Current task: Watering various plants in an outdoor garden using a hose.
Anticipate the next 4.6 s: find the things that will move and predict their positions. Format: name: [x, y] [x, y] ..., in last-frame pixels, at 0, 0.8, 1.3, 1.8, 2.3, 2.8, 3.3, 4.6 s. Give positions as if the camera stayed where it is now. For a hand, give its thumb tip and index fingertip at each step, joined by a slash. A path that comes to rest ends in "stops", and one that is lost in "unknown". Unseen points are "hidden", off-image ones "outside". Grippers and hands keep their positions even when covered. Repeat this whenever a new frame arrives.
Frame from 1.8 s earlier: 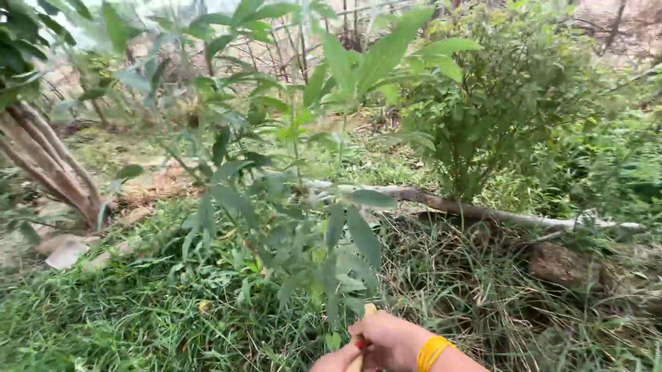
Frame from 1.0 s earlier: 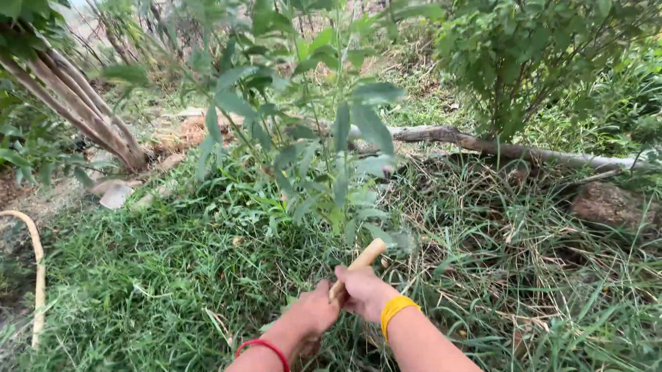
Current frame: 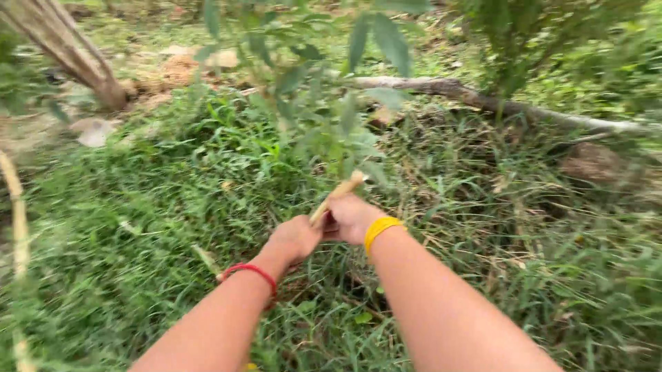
yellow garden hose: [323, 210] [315, 216] [334, 211] [331, 213] [322, 213] [322, 212] [319, 207] [283, 212]
left hand: [325, 216]/[306, 231] [317, 218]/[302, 247] [334, 216]/[316, 230] [329, 217]/[313, 230] [320, 219]/[304, 232] [320, 218]/[304, 230] [317, 215]/[301, 226] [285, 221]/[267, 238]
right hand: [324, 203]/[316, 210] [336, 228]/[323, 197] [420, 188]/[405, 183] [433, 177]/[425, 178] [461, 196]/[452, 198] [482, 199]/[470, 204] [498, 172]/[486, 178] [466, 178]/[455, 177]

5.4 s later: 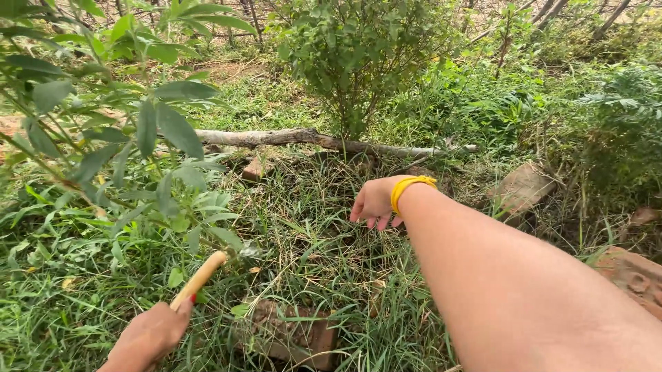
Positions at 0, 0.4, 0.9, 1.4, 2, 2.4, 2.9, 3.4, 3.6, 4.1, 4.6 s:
yellow garden hose: [190, 288] [208, 280] [217, 280] [214, 280] [235, 270] [235, 274] [244, 269] [245, 284] [267, 276] [268, 263] [211, 296]
left hand: [189, 300]/[168, 322] [206, 293]/[186, 311] [216, 288]/[199, 307] [212, 288]/[198, 310] [233, 280]/[219, 298] [235, 282]/[220, 301] [245, 274]/[233, 288] [243, 294]/[227, 312] [259, 287]/[243, 301] [265, 271]/[249, 290] [209, 307]/[195, 329]
right hand: [364, 217]/[353, 221] [379, 221]/[372, 223] [388, 223]/[382, 226] [402, 220]/[396, 222] [415, 223]/[409, 226] [436, 183]/[431, 184] [458, 115]/[448, 117] [413, 239]/[408, 236] [390, 237]/[388, 235] [388, 240]/[389, 240] [410, 238]/[408, 234]

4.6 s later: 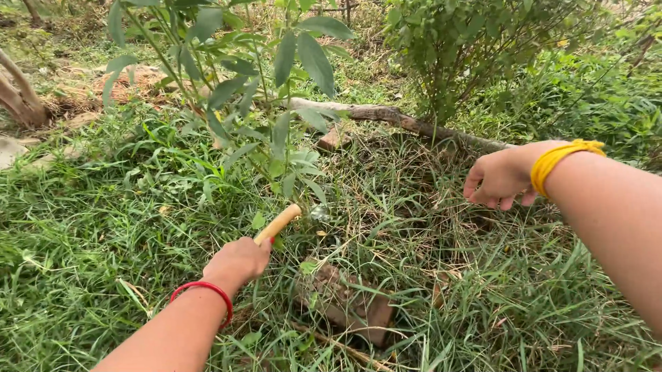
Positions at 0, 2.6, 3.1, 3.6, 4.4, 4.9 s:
yellow garden hose: [270, 230] hidden hidden [322, 202] [327, 218] [303, 227]

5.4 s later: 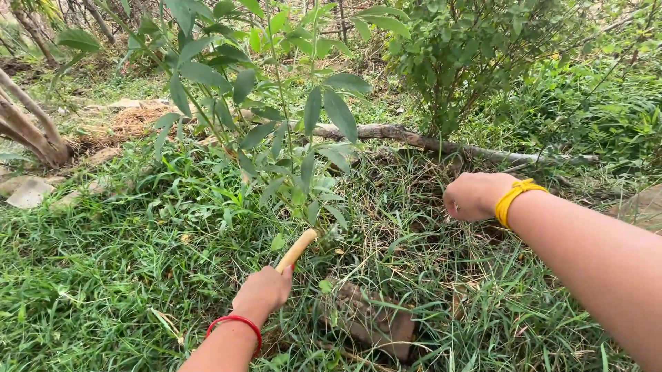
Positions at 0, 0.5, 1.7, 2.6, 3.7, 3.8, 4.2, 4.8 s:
yellow garden hose: [291, 257] [290, 255] [284, 253] [294, 234] [458, 183] [467, 183] [494, 200] [484, 200]
left hand: [289, 268]/[274, 283] [288, 265]/[273, 282] [282, 264]/[269, 282] [295, 245]/[275, 264] [414, 211]/[412, 192] [423, 210]/[419, 188] [473, 218]/[464, 196] [482, 214]/[474, 179]
right hand: [458, 214]/[455, 213] [462, 218]/[455, 215] [460, 222]/[452, 214] [338, 218]/[362, 246] [549, 146]/[522, 152] [549, 146]/[528, 154] [524, 174]/[533, 180] [517, 182]/[534, 186]

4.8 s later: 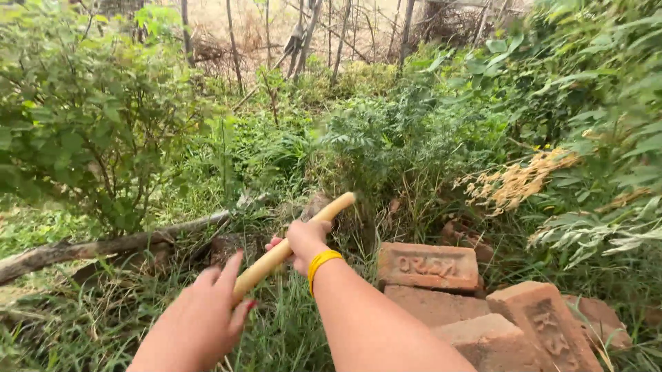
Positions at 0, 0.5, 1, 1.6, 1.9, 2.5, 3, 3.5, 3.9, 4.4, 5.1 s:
yellow garden hose: [265, 266] [315, 215] [304, 214] [300, 214] [303, 216] [303, 223] [307, 229] [313, 226] [311, 229] [310, 231] [272, 247]
left hand: [251, 296]/[236, 254] [275, 251]/[278, 235] [263, 256]/[265, 252] [259, 269]/[260, 254] [261, 271]/[258, 244] [255, 289]/[252, 259] [261, 293]/[257, 257] [266, 291]/[266, 257] [269, 298]/[264, 259] [265, 300]/[261, 261] [257, 275]/[248, 271]
right hand: [295, 228]/[317, 222] [300, 213]/[309, 227] [292, 211]/[290, 223] [287, 213]/[286, 226] [290, 218]/[288, 230] [291, 225]/[286, 238] [294, 229]/[292, 243] [300, 226]/[301, 239] [299, 228]/[298, 242] [299, 232]/[296, 246] [287, 211]/[280, 224]

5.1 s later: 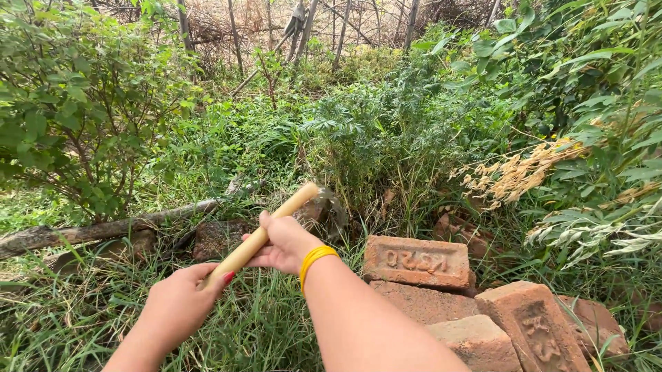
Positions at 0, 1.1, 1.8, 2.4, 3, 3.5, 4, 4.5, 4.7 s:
yellow garden hose: [246, 250] [295, 254] [271, 257] [269, 258] [262, 263] stops
left hand: [228, 279]/[220, 274] [283, 267]/[281, 256] [258, 274]/[255, 260] [254, 279]/[249, 264] [249, 282]/[242, 268] stops
right hand: [264, 213]/[256, 226] [336, 220]/[318, 224] [310, 219]/[295, 223] [308, 224]/[290, 227] [302, 225]/[284, 230] stops

